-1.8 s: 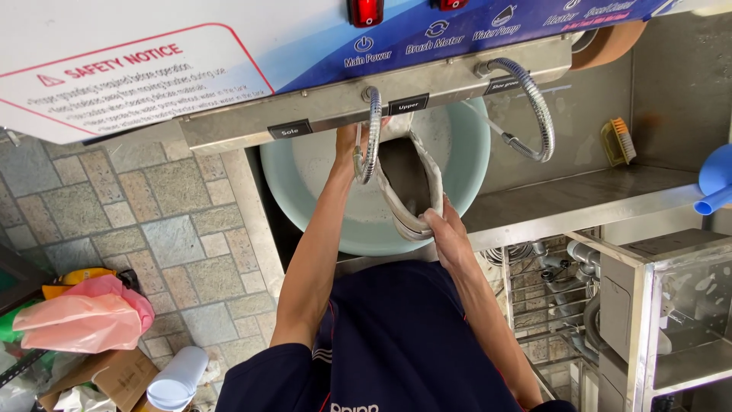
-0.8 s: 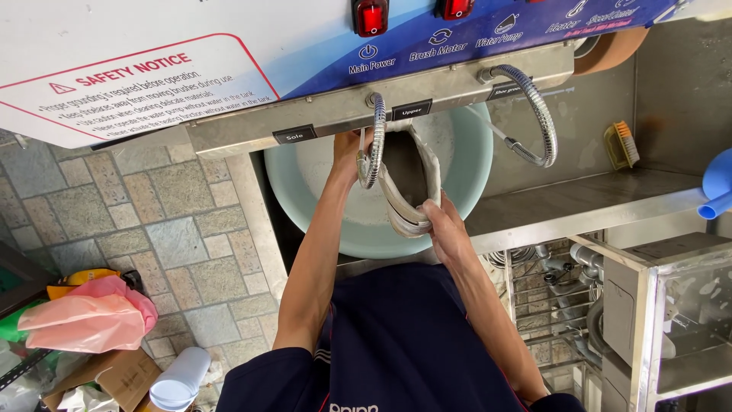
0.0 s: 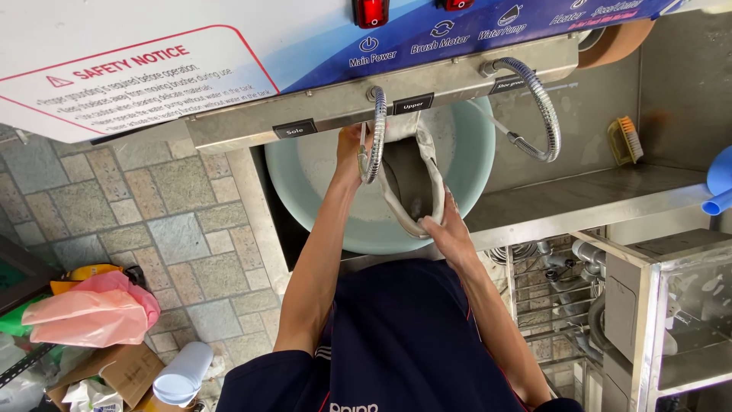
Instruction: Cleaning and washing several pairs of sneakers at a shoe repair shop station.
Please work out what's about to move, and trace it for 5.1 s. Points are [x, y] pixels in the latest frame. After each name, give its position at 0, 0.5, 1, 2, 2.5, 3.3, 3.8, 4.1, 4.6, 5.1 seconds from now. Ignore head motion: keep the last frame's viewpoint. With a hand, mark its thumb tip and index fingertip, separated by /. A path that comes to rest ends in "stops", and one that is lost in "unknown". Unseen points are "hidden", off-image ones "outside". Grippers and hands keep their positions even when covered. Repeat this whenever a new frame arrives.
white sneaker with black swoosh: [408, 172] [392, 163] [393, 160] [390, 159] [389, 155] [380, 148] [382, 155] [386, 155] [382, 149] [385, 156]
left hand: [387, 125]/[383, 137] [373, 120]/[375, 123] [374, 124]/[374, 120] [365, 123]/[364, 120] [368, 124]/[368, 117] [362, 126]/[354, 120] [362, 133]/[352, 121] [366, 136]/[362, 135] [374, 139]/[375, 137] [356, 134]/[351, 132]
right hand: [422, 222]/[445, 184] [394, 156]/[411, 129] [397, 119]/[393, 114] [394, 118]/[399, 106] [397, 122]/[397, 112] [392, 127]/[395, 114] [398, 124]/[400, 111] [398, 130]/[396, 116] [400, 139]/[396, 118] [400, 120]/[402, 107]

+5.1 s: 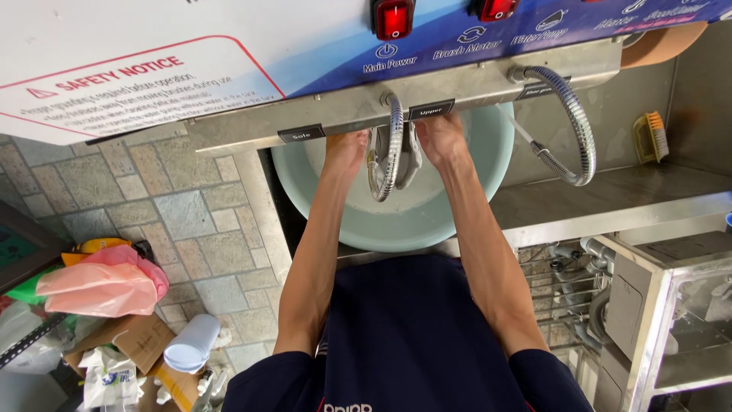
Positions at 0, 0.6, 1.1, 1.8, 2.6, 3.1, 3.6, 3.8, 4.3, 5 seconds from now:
white sneaker with black swoosh: [395, 149] [398, 154] [376, 161] [387, 166] [391, 162] [393, 161] [390, 161] [402, 158] [392, 163] [399, 184]
left hand: [365, 124]/[360, 120] [359, 125]/[360, 128] [318, 146]/[279, 144] [366, 147]/[359, 150] [355, 128]/[368, 129] [372, 138]/[370, 119] [367, 138]/[358, 118] [368, 125]/[373, 121] [346, 133]/[357, 130] [363, 164]/[329, 135]
right hand: [412, 112]/[415, 97] [403, 159]/[434, 118] [428, 155]/[425, 145] [400, 151]/[410, 148] [426, 130]/[416, 133] [416, 144]/[414, 137] [409, 141]/[412, 138] [417, 147]/[424, 137] [408, 136]/[413, 130] [418, 156]/[409, 149]

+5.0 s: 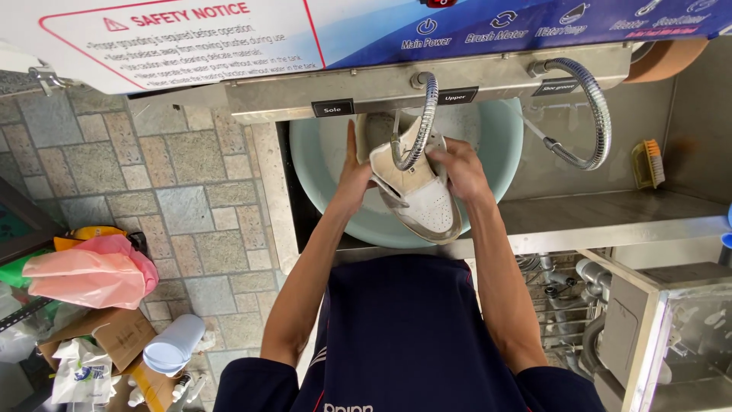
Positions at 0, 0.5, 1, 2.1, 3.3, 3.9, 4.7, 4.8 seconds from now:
white sneaker with black swoosh: [409, 177] [401, 177] [412, 161] [415, 159] [421, 179] [410, 169] [406, 195] [409, 194]
left hand: [378, 152]/[345, 126] [379, 157]/[344, 121] [389, 155]/[343, 125] [361, 118]/[374, 117] [373, 155]/[390, 158] [363, 117]/[385, 127] [374, 179]/[379, 174] [379, 181]/[384, 171]
right hand: [430, 151]/[421, 146] [454, 200]/[449, 194] [433, 141]/[440, 147] [441, 112]/[436, 111] [451, 158]/[443, 128] [442, 146]/[432, 151] [438, 198]/[434, 177] [440, 198]/[434, 178]

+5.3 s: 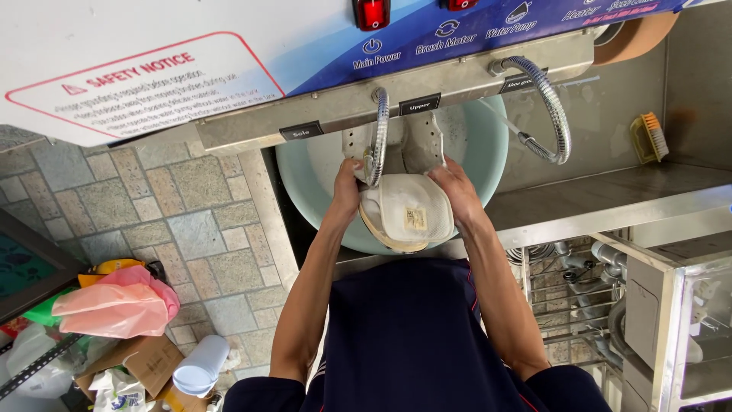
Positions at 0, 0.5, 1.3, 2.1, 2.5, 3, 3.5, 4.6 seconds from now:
white sneaker with black swoosh: [400, 183] [405, 198] [429, 208] [408, 189] [403, 180] [469, 158] [614, 275] outside
left hand: [356, 161]/[368, 164] [364, 186]/[373, 192] [384, 170]/[375, 134] [375, 221]/[350, 203] [375, 207]/[355, 208] [407, 194]/[420, 177] [609, 326]/[606, 300] [717, 295]/[729, 280]
right hand: [435, 169]/[428, 159] [442, 193]/[435, 172] [464, 207]/[450, 200] [487, 177]/[451, 163] [493, 180]/[451, 164] [469, 200]/[572, 160] [649, 305]/[626, 274] [700, 383]/[711, 376]

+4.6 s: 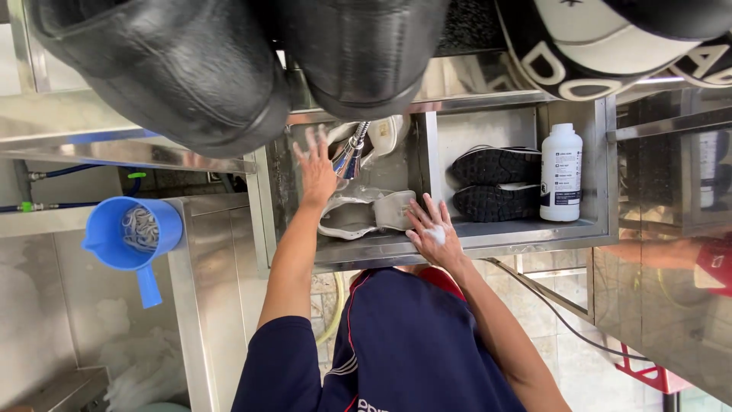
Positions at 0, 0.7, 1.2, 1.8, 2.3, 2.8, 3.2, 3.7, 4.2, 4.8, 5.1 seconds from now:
white sneaker with black swoosh: [364, 140] [351, 165] [355, 162] [351, 158] stops
white sneaker with tongue folded out: [366, 214] [366, 214] [366, 214] [366, 214] [369, 212] [360, 212] [360, 216] [349, 212] [352, 222] [345, 217] [345, 217]
left hand: [333, 185]/[321, 168] [331, 183]/[325, 169] [336, 179]/[330, 158] [329, 181]/[321, 172] [336, 201]/[331, 204] [382, 167]/[369, 141] [359, 185]/[356, 173] [358, 202]/[341, 173] [346, 199]/[342, 179] [357, 228]/[353, 221] [350, 240]/[346, 237]
right hand: [409, 233]/[408, 212] [405, 233]/[407, 218] [405, 232]/[408, 218] [408, 231]/[409, 218] [409, 233]/[409, 218] [408, 233]/[408, 220] [409, 234]/[409, 222] [408, 234]/[410, 221] [409, 234]/[409, 220] [380, 185]/[372, 170] [381, 101]/[376, 99]

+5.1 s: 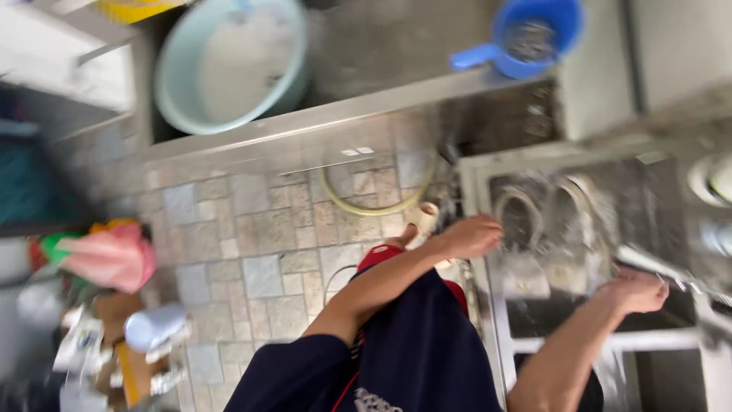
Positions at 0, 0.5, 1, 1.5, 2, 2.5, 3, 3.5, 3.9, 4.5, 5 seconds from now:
white sneaker with black swoosh: [578, 229] [578, 229] [578, 229] [578, 229] [578, 229] [578, 229] [578, 229] [578, 229] [583, 245] [588, 253] [567, 226]
chrome faucet lever: hidden outside [728, 369] [728, 369] [728, 369] [728, 369] [728, 369] [728, 369] [728, 369] [728, 369] [704, 364]
left hand: [497, 244]/[498, 238] [550, 234]/[567, 218] [653, 237]/[624, 254] [625, 229]/[628, 224] [642, 262]/[669, 253] [614, 255]/[637, 215] [616, 213]/[613, 220] [605, 239]/[598, 252] [573, 230]/[605, 208] [577, 236]/[576, 229] [589, 224]/[578, 202]
right hand: [660, 270]/[661, 265] outside [597, 269]/[600, 260] [635, 226]/[641, 201] [603, 248]/[605, 224] [612, 246]/[603, 224] [630, 246]/[640, 223] [635, 232]/[629, 207] [563, 286]/[573, 280] [566, 339]/[572, 331] [693, 353]/[705, 379]

